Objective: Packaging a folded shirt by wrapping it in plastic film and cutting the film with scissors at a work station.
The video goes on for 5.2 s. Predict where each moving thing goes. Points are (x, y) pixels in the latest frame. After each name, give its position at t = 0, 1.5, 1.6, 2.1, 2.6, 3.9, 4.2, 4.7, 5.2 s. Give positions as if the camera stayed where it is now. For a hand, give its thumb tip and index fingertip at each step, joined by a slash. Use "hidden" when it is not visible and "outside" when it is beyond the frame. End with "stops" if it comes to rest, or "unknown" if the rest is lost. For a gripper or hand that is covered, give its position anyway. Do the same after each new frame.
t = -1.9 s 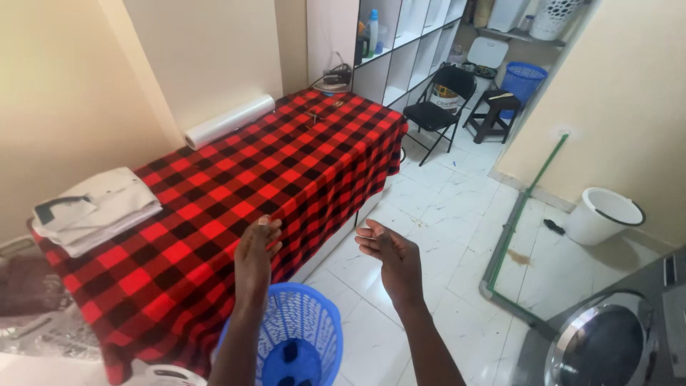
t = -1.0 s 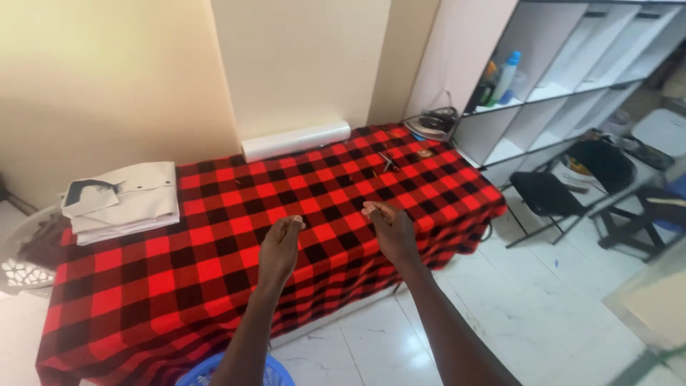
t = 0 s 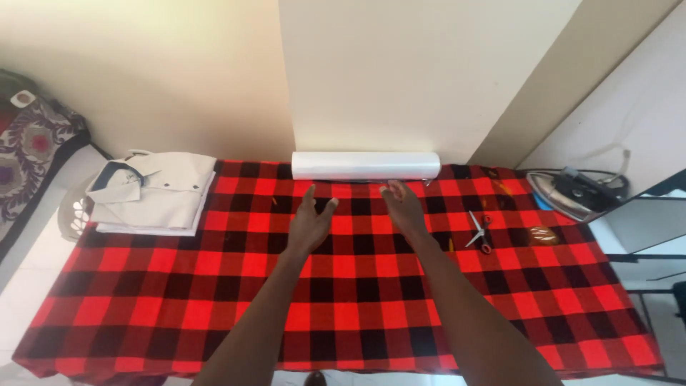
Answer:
roll of clear plastic film: (366, 165) (372, 179) (375, 187) (375, 177) (374, 178) (373, 174) stops
left hand: (334, 199)/(312, 188) (317, 171)/(292, 176) (315, 178)/(291, 185) (322, 166)/(307, 169) (310, 175)/(313, 191) (314, 171)/(315, 181) (311, 173)/(312, 180) (305, 171)/(305, 177) (308, 169)/(306, 174)
right hand: (381, 187)/(389, 183) (437, 165)/(449, 170) (441, 175)/(452, 178) (437, 174)/(449, 173) (438, 184)/(433, 198) (415, 187)/(414, 194) (416, 184)/(412, 192) (434, 181)/(431, 190) (434, 189)/(431, 194)

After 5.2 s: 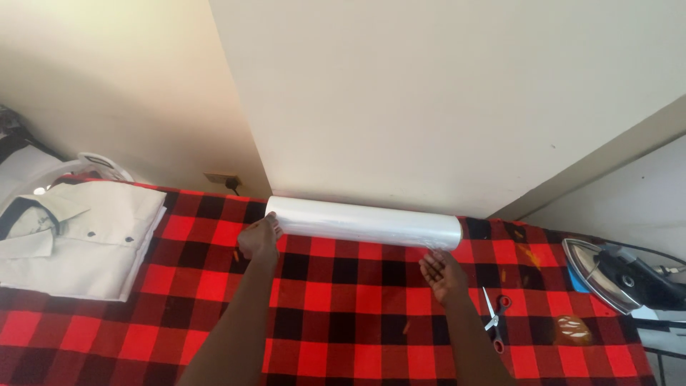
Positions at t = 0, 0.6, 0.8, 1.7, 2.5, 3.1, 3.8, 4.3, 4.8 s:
roll of clear plastic film: (363, 222) (362, 227) (363, 226) (363, 222) (365, 218) (358, 279) (352, 295) (356, 269) (360, 237)
left hand: (278, 217)/(275, 221) (269, 235)/(267, 239) (266, 233)/(268, 235) (277, 225)/(275, 224) (247, 175)/(246, 172) (157, 324)/(163, 320) outside outside outside/(212, 367)
right hand: (438, 250)/(434, 253) (401, 240)/(398, 249) (400, 246)/(397, 246) (412, 235)/(410, 240) (489, 194)/(484, 197) (597, 358)/(594, 365) outside outside (407, 356)/(404, 352)

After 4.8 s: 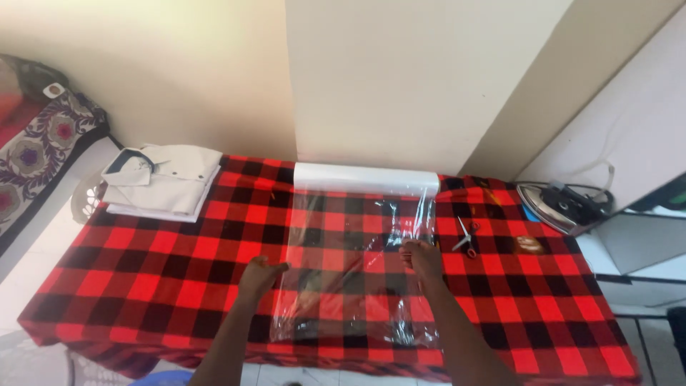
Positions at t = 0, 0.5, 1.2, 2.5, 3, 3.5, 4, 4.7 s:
roll of clear plastic film: (366, 179) (366, 179) (367, 181) (366, 186) (364, 197) (365, 198) (367, 201) (379, 166)
left hand: (287, 265)/(264, 261) (304, 187)/(293, 190) (298, 183)/(287, 186) (295, 274)/(292, 275) (286, 291)/(285, 290) (277, 296)/(276, 301) (277, 247)/(275, 251) (290, 59)/(289, 57)
right hand: (404, 244)/(402, 246) (397, 195)/(400, 192) (442, 191)/(456, 192) (438, 315)/(444, 304) (460, 332)/(460, 327) (474, 325)/(477, 329) (505, 273)/(501, 272) (527, 72)/(523, 76)

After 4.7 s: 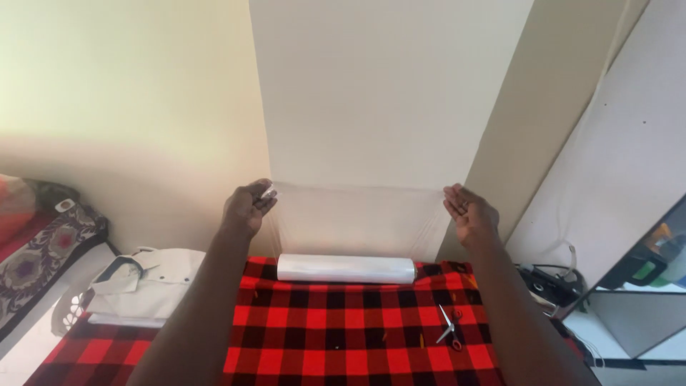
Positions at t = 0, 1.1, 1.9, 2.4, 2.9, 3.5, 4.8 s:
roll of clear plastic film: (346, 269) (341, 288) (343, 297) (345, 286) (343, 281) (345, 273) (350, 270)
left hand: (265, 185)/(266, 182) outside/(69, 356) outside outside outside outside outside
right hand: (458, 186)/(457, 189) outside outside outside outside outside outside

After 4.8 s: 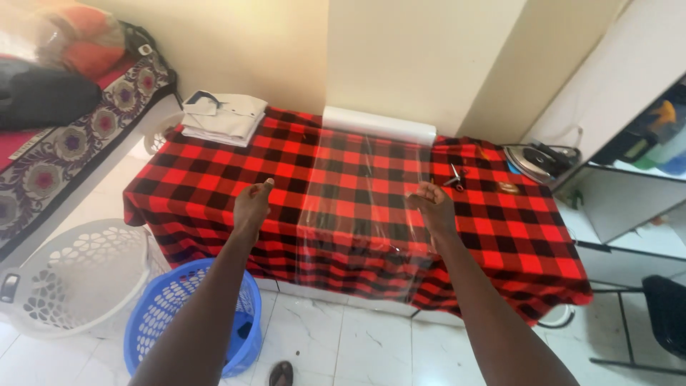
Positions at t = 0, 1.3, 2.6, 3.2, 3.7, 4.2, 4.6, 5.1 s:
folded white collared shirts: (224, 118) (215, 101) (300, 80) (381, 147) (370, 166) (365, 159) hidden hidden
left hand: (275, 181)/(265, 187) (196, 111)/(201, 139) (285, 90)/(286, 89) (355, 151)/(357, 152) (335, 180)/(327, 181) (217, 181)/(203, 181) outside outside
right hand: (405, 196)/(421, 186) (239, 100)/(252, 124) (344, 96)/(331, 107) (408, 165)/(408, 165) (396, 179)/(407, 168) (259, 151)/(258, 131) (65, 252)/(55, 227) outside

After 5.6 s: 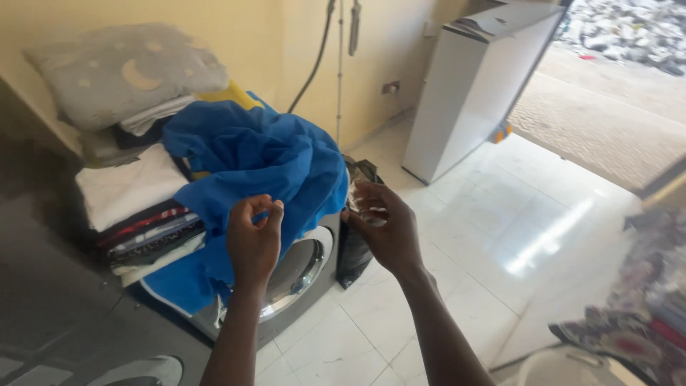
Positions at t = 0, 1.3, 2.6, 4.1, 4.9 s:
crumpled blue cloth: (263, 172) (323, 159) (294, 126) (282, 126) (282, 126)
stack of folded white, black and red T-shirts: (131, 191) (131, 191) (131, 191) (138, 180) (132, 156)
left hand: (277, 202)/(274, 205) (312, 145)/(294, 119) (263, 182)/(254, 175) (129, 182)/(147, 205) (110, 124)/(117, 153)
right hand: (338, 216)/(358, 191) (312, 126)/(304, 103) (280, 103)/(291, 78) (189, 191)/(153, 172) (197, 119)/(182, 167)

